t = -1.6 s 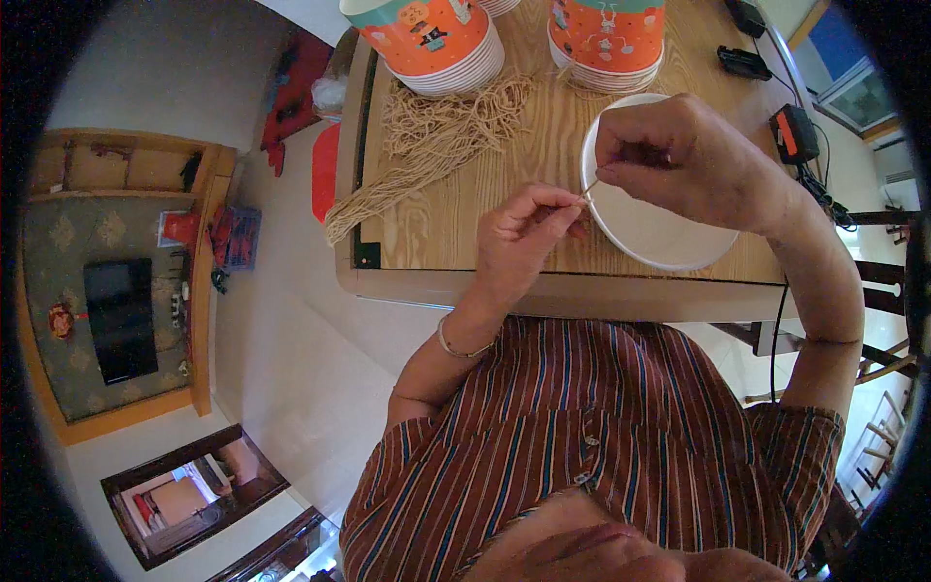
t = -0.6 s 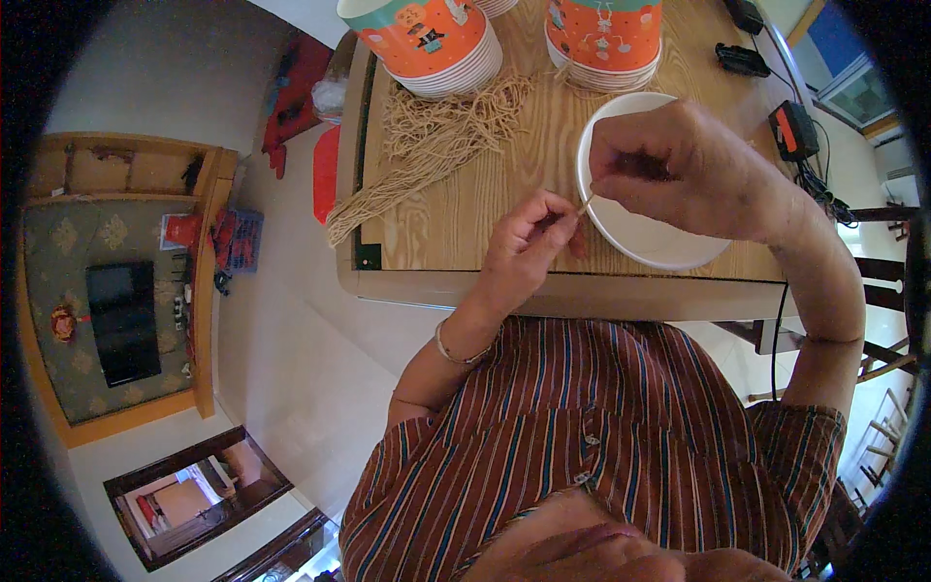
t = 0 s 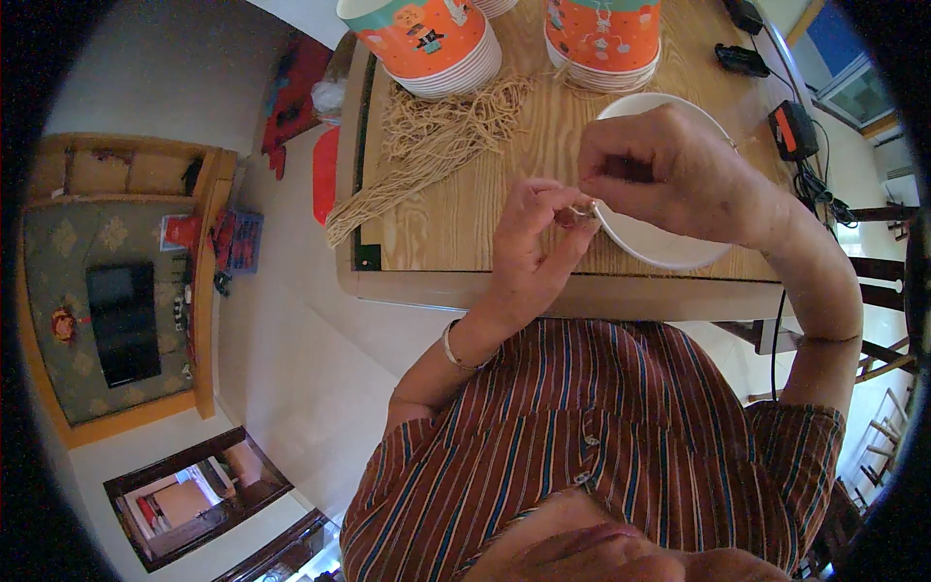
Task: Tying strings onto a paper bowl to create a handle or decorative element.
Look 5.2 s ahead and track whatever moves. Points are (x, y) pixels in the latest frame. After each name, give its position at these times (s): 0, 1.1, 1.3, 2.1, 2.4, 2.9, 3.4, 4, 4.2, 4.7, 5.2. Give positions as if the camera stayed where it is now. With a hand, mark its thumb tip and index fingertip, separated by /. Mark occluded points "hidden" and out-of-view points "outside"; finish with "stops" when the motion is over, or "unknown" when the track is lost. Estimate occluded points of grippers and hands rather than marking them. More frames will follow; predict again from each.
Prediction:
orange and teal paper bowl: (662, 230) (671, 243) (667, 247) (663, 226) (669, 219) (676, 223) (672, 230) outside outside outside outside
tan twine string: (585, 208) (594, 192) (589, 184) (626, 144) (614, 140) (746, 238) hidden hidden hidden outside hidden
left hand: (587, 224)/(582, 195) (584, 218)/(596, 206) (581, 212)/(595, 207) (581, 191)/(574, 187) (583, 177)/(574, 181) (589, 188)/(583, 183) (594, 208)/(581, 213) outside outside outside outside
right hand: (599, 187)/(608, 180) (604, 197)/(609, 191) (607, 193)/(616, 188) (687, 111)/(694, 119) (662, 128)/(662, 135) (714, 123)/(728, 140) (734, 232)/(747, 247) outside unknown

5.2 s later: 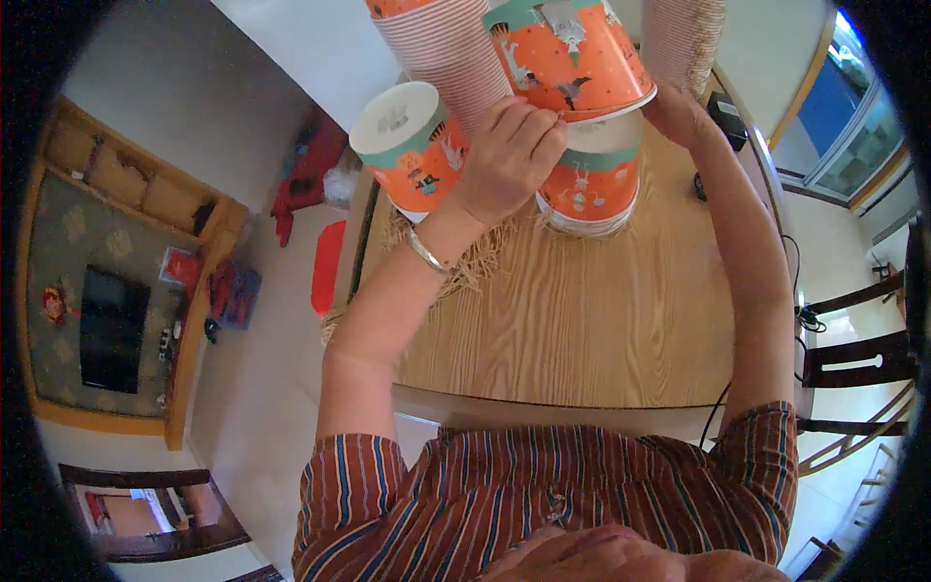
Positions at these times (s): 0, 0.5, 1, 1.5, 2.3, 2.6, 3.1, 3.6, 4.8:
orange and teal paper bowl: (569, 58) (587, 120) (576, 133) (582, 128) (580, 141) (578, 142) (578, 145) (581, 148) (584, 160)
left hand: (554, 142)/(558, 128) (561, 193)/(571, 181) (543, 212)/(554, 198) (538, 204)/(550, 190) (536, 214)/(550, 203) (532, 212)/(541, 198) (521, 196)/(518, 159) (528, 198)/(525, 167) (529, 197)/(531, 182)
right hand: (629, 79)/(607, 71) (630, 99)/(611, 98) (617, 119)/(603, 109) (637, 124)/(620, 118) (631, 139)/(618, 136) (628, 142)/(618, 133) (630, 146)/(620, 140) (634, 154)/(633, 137) (646, 186)/(652, 200)

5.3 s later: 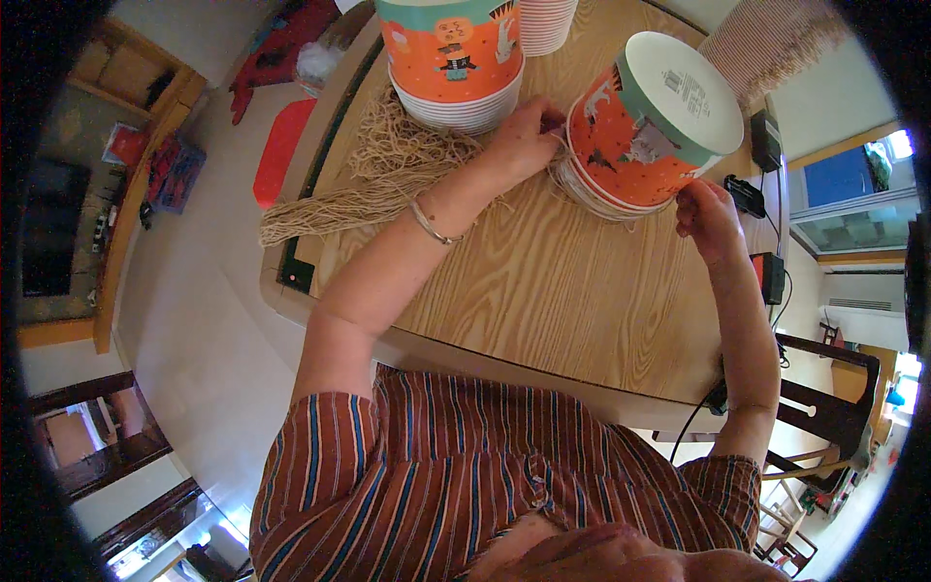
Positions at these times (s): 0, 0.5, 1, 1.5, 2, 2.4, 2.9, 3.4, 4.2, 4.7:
left hand: (560, 134)/(558, 124) (560, 131)/(557, 120) (565, 111)/(563, 120) (567, 116)/(559, 117) (564, 121)/(557, 118) (564, 122)/(558, 118) (556, 114)/(548, 102) (525, 249)/(532, 232) (454, 338)/(457, 332) (459, 335)/(461, 331)
right hand: (686, 175)/(685, 191) (696, 177)/(693, 193) (693, 176)/(688, 191) (688, 178)/(685, 191) (683, 180)/(682, 196) (681, 179)/(680, 196) (671, 232)/(678, 247) (508, 275)/(506, 263) (488, 232)/(490, 247) (501, 215)/(502, 229)

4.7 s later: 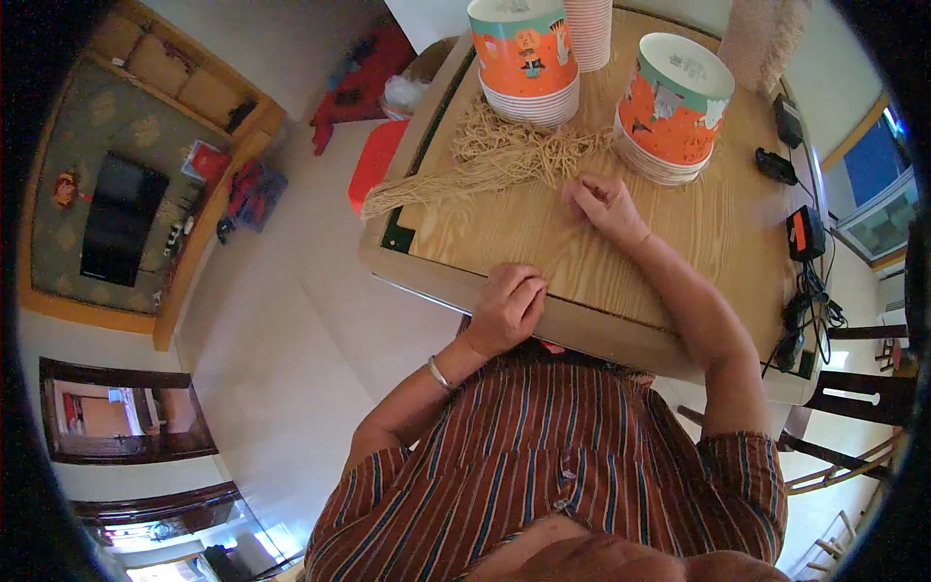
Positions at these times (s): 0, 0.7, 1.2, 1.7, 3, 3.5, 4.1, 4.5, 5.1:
orange and teal paper bowl: (522, 42) (522, 42) (530, 40) hidden outside (565, 109) (664, 201) (642, 222) (643, 218)
left hand: (539, 291)/(542, 283) (508, 75)/(444, 41) (557, 34)/outside unknown
right hand: (572, 187)/(573, 201) (578, 182)/(579, 198) (602, 160)/(594, 166) (612, 159)/(609, 144) (580, 143)/(583, 113) (644, 97)/(639, 56) (684, 153)/(682, 141) (653, 169)/(654, 169) (666, 140)/(659, 138)

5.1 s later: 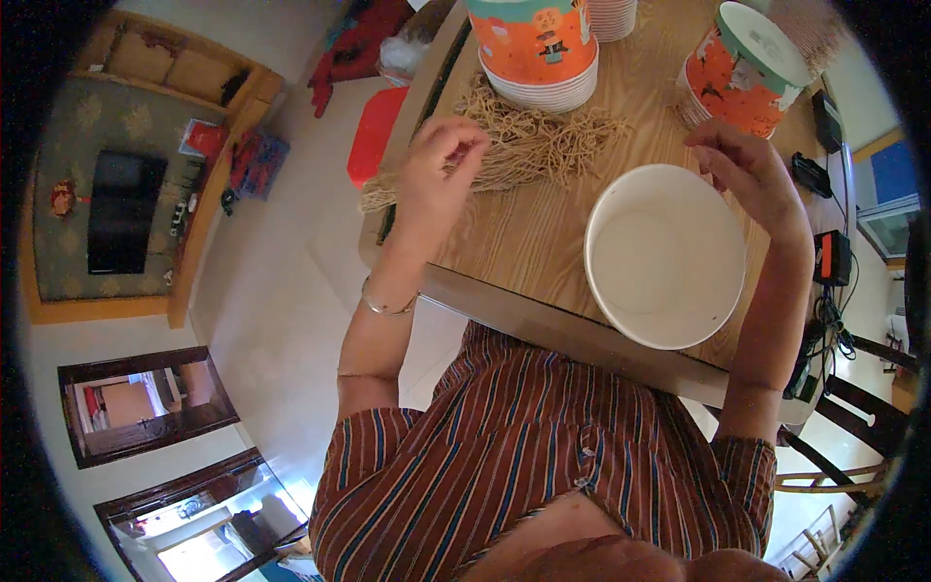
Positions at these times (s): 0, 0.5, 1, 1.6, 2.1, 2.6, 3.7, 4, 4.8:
orange and teal paper bowl: (665, 256) (665, 256) (665, 256) (665, 256) (665, 256) (665, 256) (665, 256) (665, 256) (664, 276)
tan twine string: (495, 144) (639, 57) (719, 108) (679, 107) (678, 123) (692, 136) (656, 157) (641, 178) (677, 193)
left hand: (483, 148)/(482, 138) (615, 45)/(606, 27) (694, 141)/(702, 129) (654, 35)/(659, 103) (674, 115)/(644, 152) (647, 128)/(656, 132) (641, 160)/(640, 153) (624, 175)/(622, 168) (591, 238)/(578, 245)
right hand: (701, 152)/(693, 145) (672, 159)/(641, 155) (741, 69)/(706, 65) (692, 135)/(682, 138) (689, 150)/(682, 152) (733, 158)/(723, 155) (668, 175)/(672, 166) (660, 196)/(664, 191) (625, 248)/(623, 258)

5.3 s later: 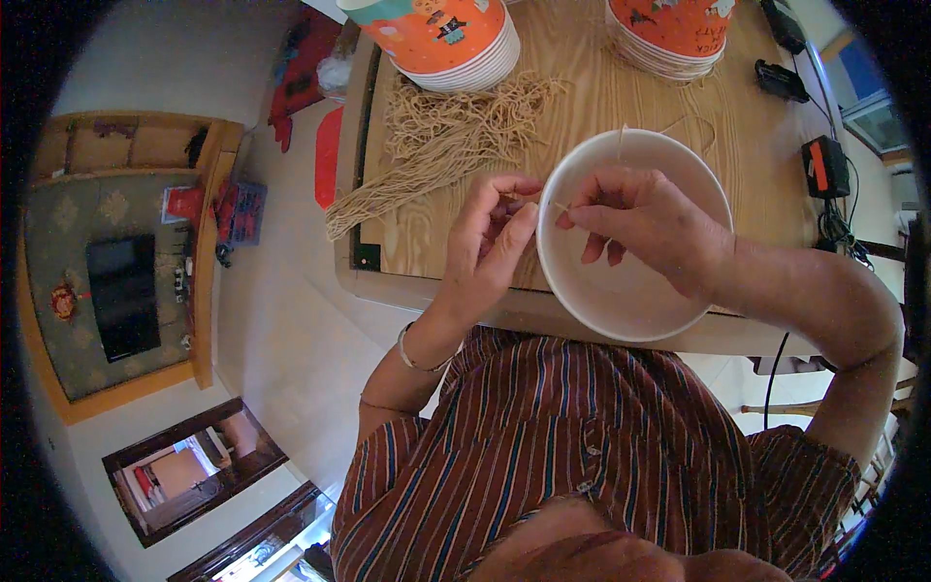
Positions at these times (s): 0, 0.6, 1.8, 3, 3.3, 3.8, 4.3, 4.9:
orange and teal paper bowl: (634, 236) (635, 234) (633, 234) (652, 191) (652, 172) (658, 178) stops
tan twine string: (561, 207) (558, 205) (551, 205) (602, 165) (576, 196) (581, 143) (581, 152) (580, 157)
left hand: (532, 205)/(532, 191) (533, 211)/(540, 186) (527, 209)/(530, 194) (581, 168)/(591, 158) (579, 168)/(592, 146) (577, 236)/(595, 222) (580, 235)/(587, 224) (578, 238)/(586, 226)
right hand: (572, 218)/(573, 228) (569, 215)/(569, 225) (554, 216)/(556, 222) (592, 234)/(575, 206) (598, 204)/(595, 186) (584, 183)/(609, 208) (586, 180)/(599, 204) (585, 190)/(592, 217)

